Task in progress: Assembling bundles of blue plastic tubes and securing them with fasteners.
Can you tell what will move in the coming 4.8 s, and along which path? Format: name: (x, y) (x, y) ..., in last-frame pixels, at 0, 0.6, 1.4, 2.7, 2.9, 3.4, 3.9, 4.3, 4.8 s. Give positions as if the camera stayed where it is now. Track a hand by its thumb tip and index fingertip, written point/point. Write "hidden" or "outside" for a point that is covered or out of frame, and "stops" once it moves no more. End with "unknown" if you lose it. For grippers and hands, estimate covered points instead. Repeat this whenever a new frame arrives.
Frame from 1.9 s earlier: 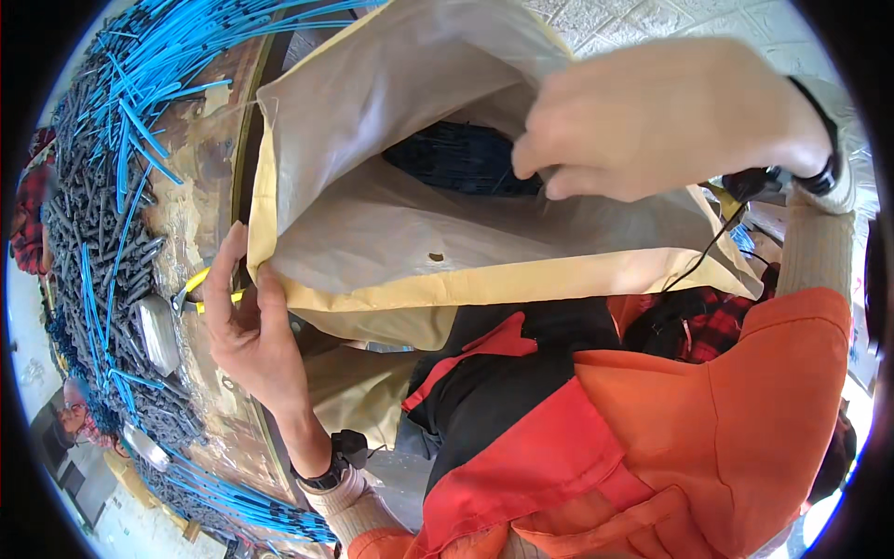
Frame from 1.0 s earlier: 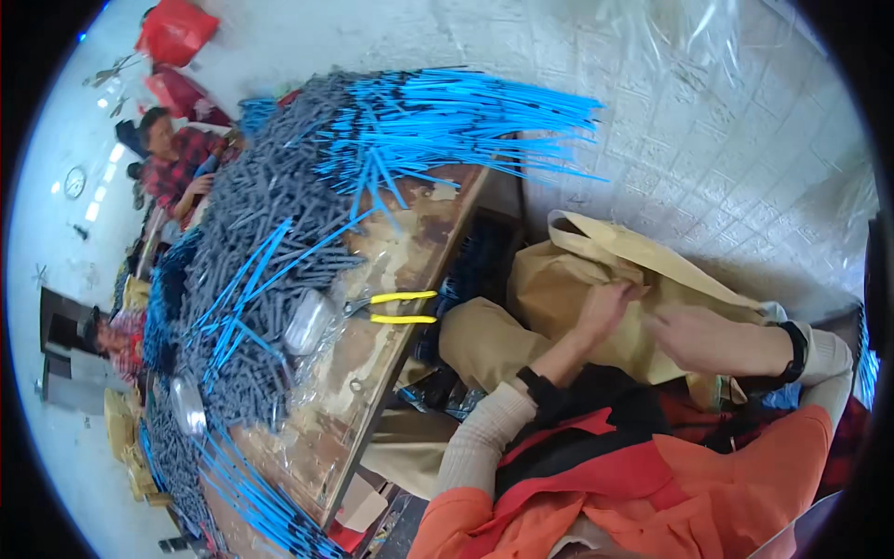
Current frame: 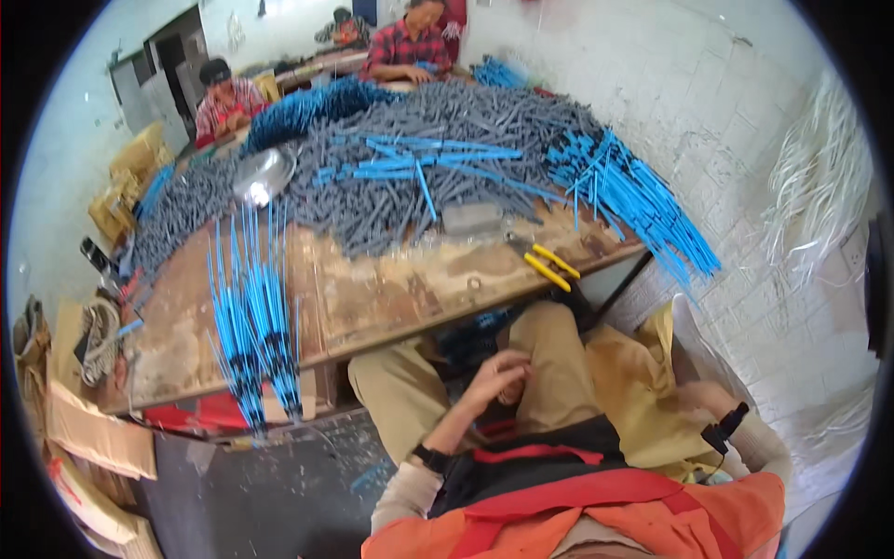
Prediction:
bundle of blue tubes with black tips: (423, 186) (423, 186) (423, 186) (432, 96) (456, 44) (421, 304) (401, 309) (413, 302) (380, 335)
left hand: (527, 371)/(534, 362) (490, 396)/(494, 391) (510, 406)/(514, 403) (502, 385)/(510, 375) (426, 348)/(431, 335) (382, 290)/(379, 280) (377, 292)/(376, 286) (390, 287)/(392, 284) (331, 281)/(333, 264)
right hand: (680, 415)/(682, 414) (640, 421)/(655, 404) (613, 406)/(608, 403) (417, 48)/(419, 45) (396, 12)/(399, 21) (399, 278)/(407, 297) (383, 134)/(383, 133) (391, 138)/(387, 136) (387, 110)/(386, 108)

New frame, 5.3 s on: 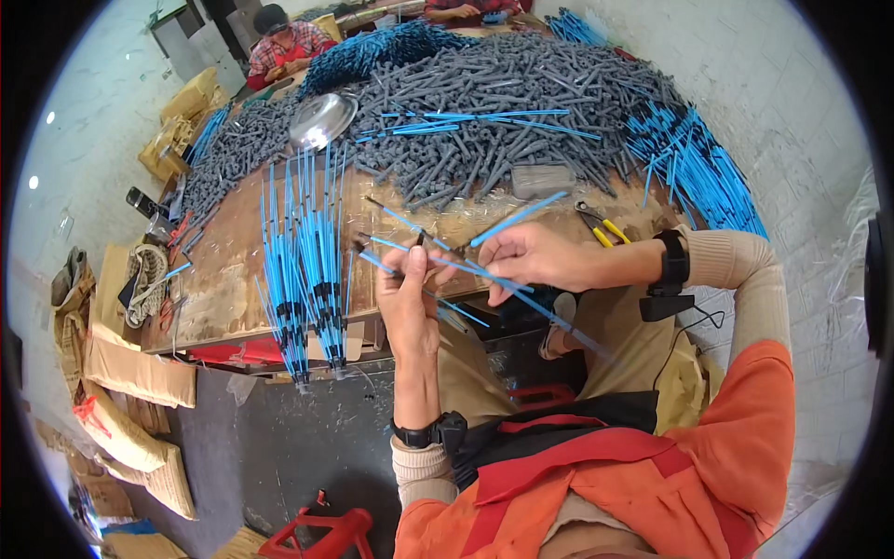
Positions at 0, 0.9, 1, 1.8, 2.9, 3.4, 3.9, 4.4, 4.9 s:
bundle of blue tubes with black tips: (447, 286) (456, 297) (455, 298) (468, 239) (512, 278) (529, 267) (528, 284) (570, 293) (557, 277)
left hand: (415, 253)/(415, 242) (428, 258)/(428, 248) (426, 255)/(426, 243) (496, 192)/(469, 166) (564, 244)/(529, 200) (572, 239)/(546, 208) (561, 242)/(577, 238) (599, 263)/(608, 260) (590, 253)/(594, 246)
right hand: (491, 267)/(486, 269) (505, 94)/(500, 88) (507, 85)/(502, 77) (702, 249)/(682, 209) (675, 300)/(673, 282) (676, 332)/(678, 320) (706, 316)/(713, 306) (707, 150)/(708, 155) (693, 125)/(696, 135)

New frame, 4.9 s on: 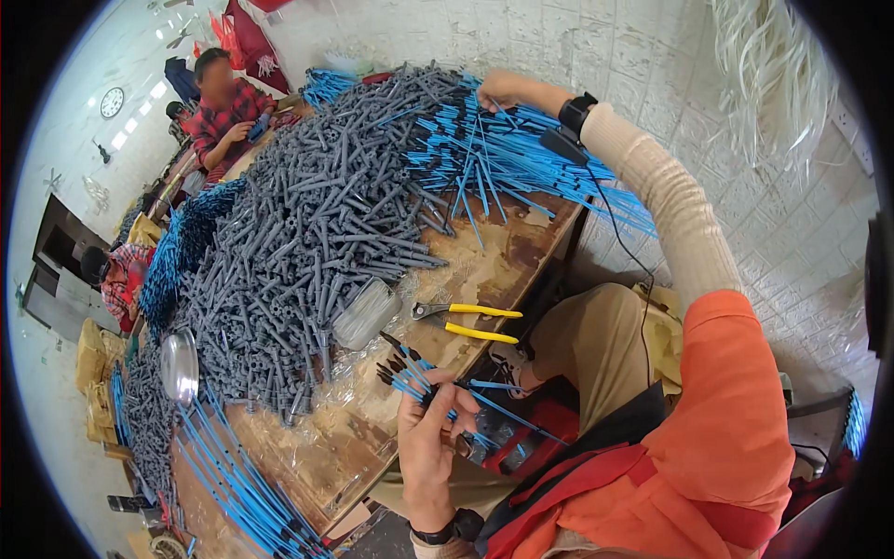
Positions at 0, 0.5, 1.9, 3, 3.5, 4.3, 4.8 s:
bundle of blue tubes with black tips: (444, 398) (440, 386) (415, 243) (669, 548) (404, 445) (427, 471) (484, 492)
left hand: (444, 388)/(446, 373) (431, 374)/(432, 360) (371, 145)/(352, 150) unknown
right hand: (476, 101)/(486, 109) (470, 113)/(479, 120) (417, 162)/(424, 184) (539, 236)/(527, 219) (532, 309)/(525, 303) (512, 350)/(502, 343) (439, 346)/(432, 339)

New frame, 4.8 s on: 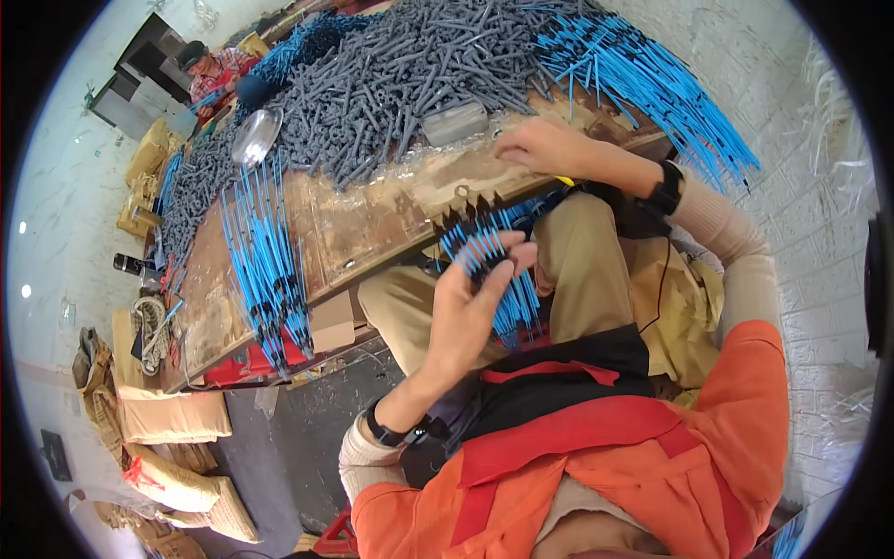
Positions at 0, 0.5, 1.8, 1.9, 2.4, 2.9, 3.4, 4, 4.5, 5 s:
bundle of blue tubes with black tips: (492, 266) (456, 211) (490, 291) (491, 294) (494, 292) (496, 295) (502, 298) stops
left hand: (513, 269)/(518, 243) (470, 214)/(472, 195) (499, 281)/(507, 270) (500, 284)/(508, 273) (504, 283)/(511, 274) (505, 287)/(512, 277) (510, 289)/(518, 278) (507, 285)/(517, 276) (510, 287)/(520, 275) (513, 290)/(523, 279)
right hand: (507, 158)/(503, 154) (459, 125)/(457, 120) (525, 254)/(500, 244) (526, 261)/(495, 248) (534, 261)/(498, 248) (537, 261)/(503, 250) (537, 261)/(510, 251) (531, 262)/(503, 249) stops

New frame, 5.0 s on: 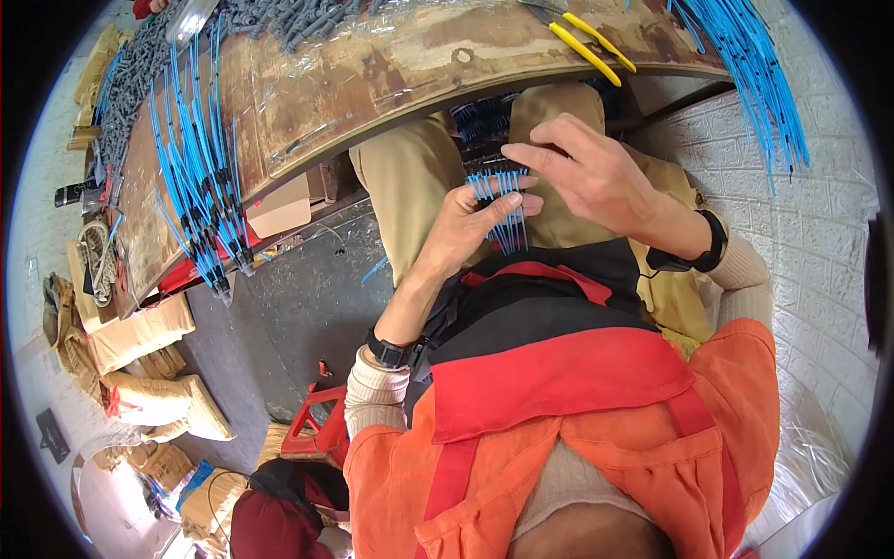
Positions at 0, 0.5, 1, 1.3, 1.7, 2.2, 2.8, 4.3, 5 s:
bundle of blue tubes with black tips: (501, 203) (501, 204) (504, 210) (505, 206) (486, 168) (466, 100) (460, 88) (462, 76) (464, 71)
thin metal wire: (489, 158) (480, 163) (478, 172) (486, 166) (459, 130) (446, 85) (438, 85) (423, 76) (421, 75)
thin metal wire: hidden hidden hidden hidden hidden hidden outside (476, 16) (472, 6)
left hand: (517, 196)/(530, 181) (516, 198)/(531, 183) (520, 204)/(534, 191) (520, 204)/(535, 191) (512, 171)/(522, 155) (489, 109)/(501, 88) (479, 77)/(492, 60) (493, 88)/(508, 71) (492, 84)/(506, 67)
right hand: (552, 162)/(514, 146) (549, 174)/(507, 152) (543, 184)/(504, 162) (538, 171)/(495, 146) outside outside outside (544, 32)/(498, 3) (542, 30)/outside

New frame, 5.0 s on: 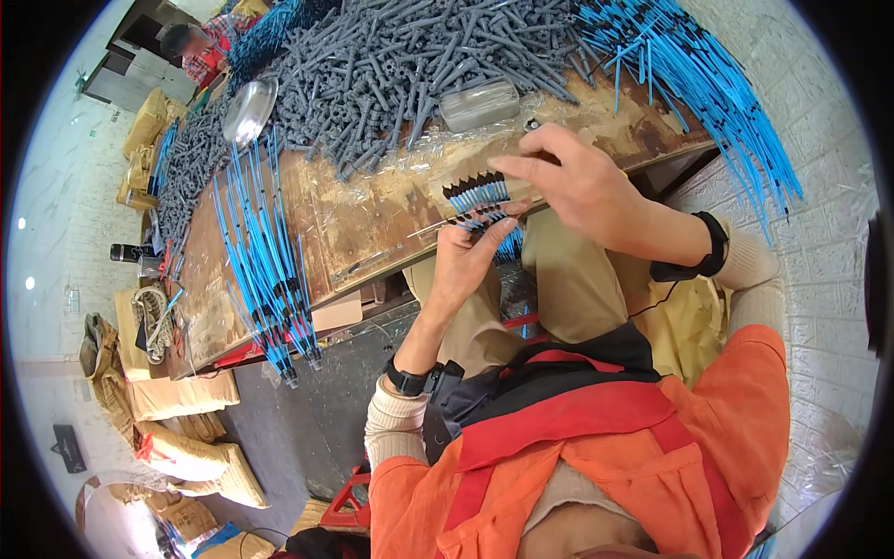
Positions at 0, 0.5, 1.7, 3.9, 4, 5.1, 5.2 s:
thin metal wire: (486, 170) (485, 173) (486, 176) (513, 170) (513, 169) (506, 170) (505, 169)
right hand: (540, 180)/(501, 162) (538, 174)/(502, 161) (541, 182)/(501, 165) (559, 173)/(543, 158) (557, 171)/(542, 157) (569, 173)/(531, 156) (567, 174)/(533, 156)

